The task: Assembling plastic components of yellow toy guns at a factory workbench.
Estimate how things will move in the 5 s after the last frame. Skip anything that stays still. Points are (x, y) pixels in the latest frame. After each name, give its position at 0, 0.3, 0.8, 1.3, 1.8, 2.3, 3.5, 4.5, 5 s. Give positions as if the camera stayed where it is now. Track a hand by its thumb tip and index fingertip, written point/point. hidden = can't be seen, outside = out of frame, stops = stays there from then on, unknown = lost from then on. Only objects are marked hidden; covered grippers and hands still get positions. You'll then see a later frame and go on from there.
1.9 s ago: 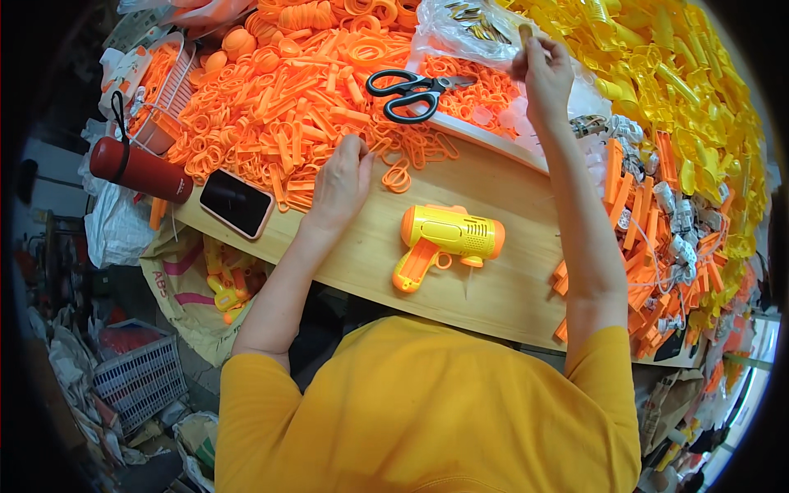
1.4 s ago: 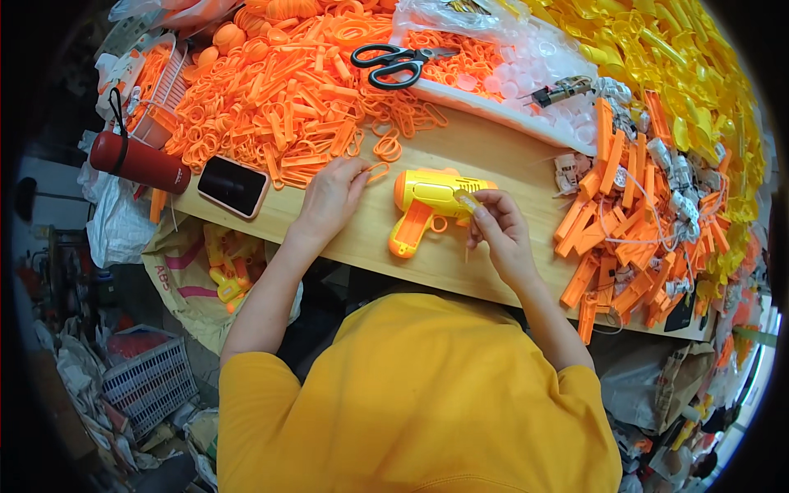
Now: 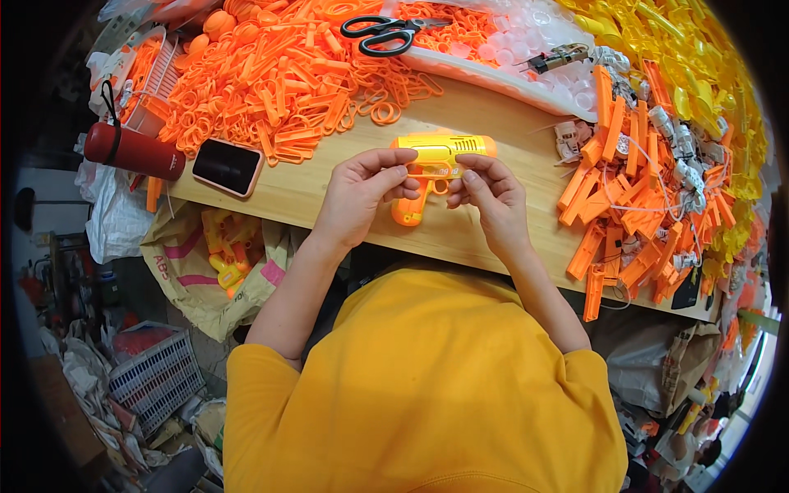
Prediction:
yellow and orange toy gun: (438, 153) (438, 153) (438, 153) (438, 153) (438, 153) (439, 161) (471, 178) (423, 177) (423, 177)
small oval metallic label: (444, 171) (440, 175) (440, 175) (445, 172) (436, 160) (435, 152) (446, 174) hidden hidden
orange oval plastic frame: (425, 170) (439, 176) (441, 177) (445, 174) (435, 158) (436, 153) (446, 174) hidden hidden
left hand: (400, 166)/(411, 154) (411, 172)/(419, 161) (414, 172)/(420, 164) (416, 166)/(421, 159) (433, 169)/(438, 156) (423, 159)/(426, 149) (425, 173)/(432, 157) (369, 122)/(358, 121) (370, 125)/(360, 123)
right hand: (468, 172)/(458, 158) (468, 176)/(456, 161) (468, 181)/(454, 162) (477, 174)/(476, 163) (451, 190)/(473, 171) (463, 154)/(466, 140) (503, 179)/(490, 133) outside outside

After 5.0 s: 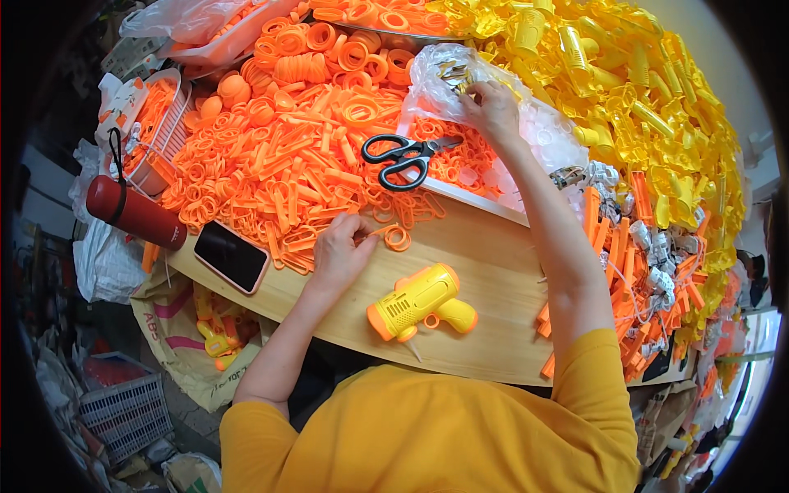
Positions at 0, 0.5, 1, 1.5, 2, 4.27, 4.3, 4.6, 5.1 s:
yellow and orange toy gun: (420, 302) (420, 302) (420, 302) (420, 302) (420, 302) (420, 302) (420, 302) (436, 296) (431, 308)
small oval metallic label: hidden hidden (483, 89) (446, 228) (443, 268) (431, 287) (430, 287) (431, 286) (428, 298)
orange oval plastic frame: (383, 230) (382, 231) (383, 222) (424, 236) (430, 272) (432, 288) (432, 288) (431, 287) (427, 300)
left hand: (373, 237)/(364, 234) (374, 238)/(366, 237) (373, 232)/(365, 230) (410, 244)/(414, 231) (426, 272)/(423, 270) (425, 298)/(430, 280) (424, 298)/(429, 281) (420, 295)/(425, 281) (416, 306)/(421, 292)
right hand: (463, 97)/(467, 90) (469, 70)/(464, 59) (491, 102)/(487, 96) (467, 231)/(460, 232) (464, 271)/(457, 265) (458, 278)/(463, 254) (460, 278)/(465, 252) (446, 295)/(449, 264) (441, 288)/(445, 269)

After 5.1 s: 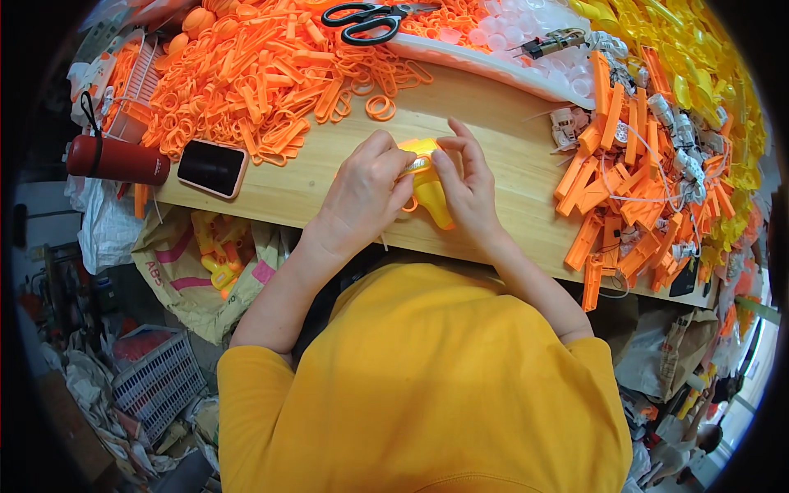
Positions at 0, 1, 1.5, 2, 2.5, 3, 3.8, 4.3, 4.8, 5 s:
yellow and orange toy gun: (424, 176) (387, 177) (390, 171) (363, 200) (191, 256) hidden hidden hidden hidden hidden
left hand: (406, 174)/(410, 157) (395, 173)/(399, 148) (403, 181)/(397, 146) (406, 193)/(392, 147) (191, 274)/(199, 234) (367, 148)/(354, 118) (377, 174)/(380, 165) (381, 175)/(383, 167) (385, 167)/(386, 162) (384, 167)/(385, 162)
right hand: (436, 158)/(438, 137) (426, 156)/(424, 140) (430, 156)/(425, 141) (437, 153)/(434, 133) (481, 141)/(482, 128) (504, 105)/(515, 90) outside outside outside outside

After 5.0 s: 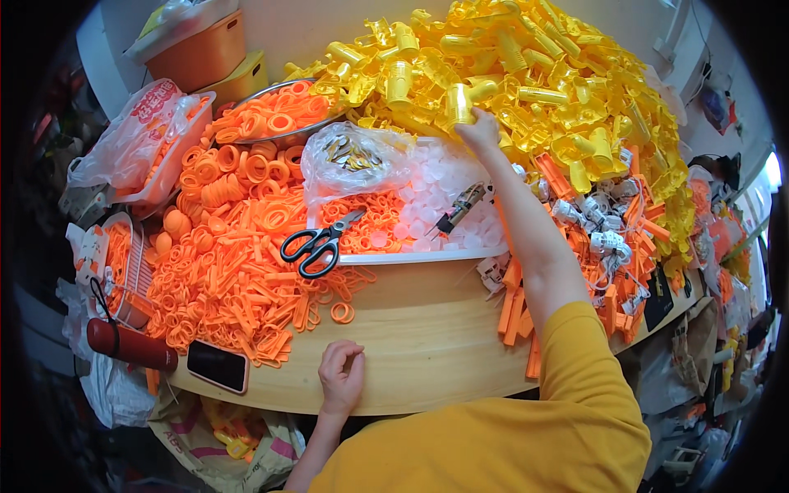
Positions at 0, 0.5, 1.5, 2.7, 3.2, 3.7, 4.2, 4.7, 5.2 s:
yellow gun shell half: (460, 105) (457, 95) (373, 335) (374, 321) (365, 342) (362, 330) stops
yellow gun shell half: hidden hidden hidden (680, 125) (443, 343) (438, 329) (450, 315) stops
left hand: (358, 355)/(358, 352) (359, 355)/(359, 351) (381, 360)/(380, 325) (377, 355)/(373, 322) (399, 374)/(368, 340) (394, 359)/(363, 330) (433, 374)/(435, 337) (434, 367)/(434, 333) (420, 372)/(423, 350)
right hand: (454, 124)/(471, 108) (467, 106)/(469, 103) (487, 250)/(486, 234) (682, 122)/(682, 115) (420, 299)/(414, 287) (401, 301)/(394, 291) (540, 202)/(542, 185) (631, 190)/(639, 181) (628, 183)/(648, 172)

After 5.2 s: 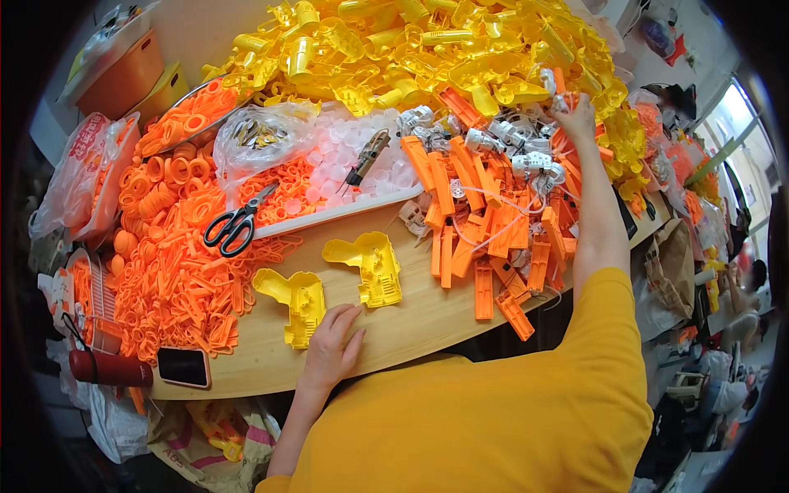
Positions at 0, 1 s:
orange battery holders with wired motors: (557, 86) (348, 164)
left hand: (360, 333)/(356, 309) (343, 293)/(341, 273)
right hand: (556, 107)/(577, 93) (345, 136)/(352, 132)

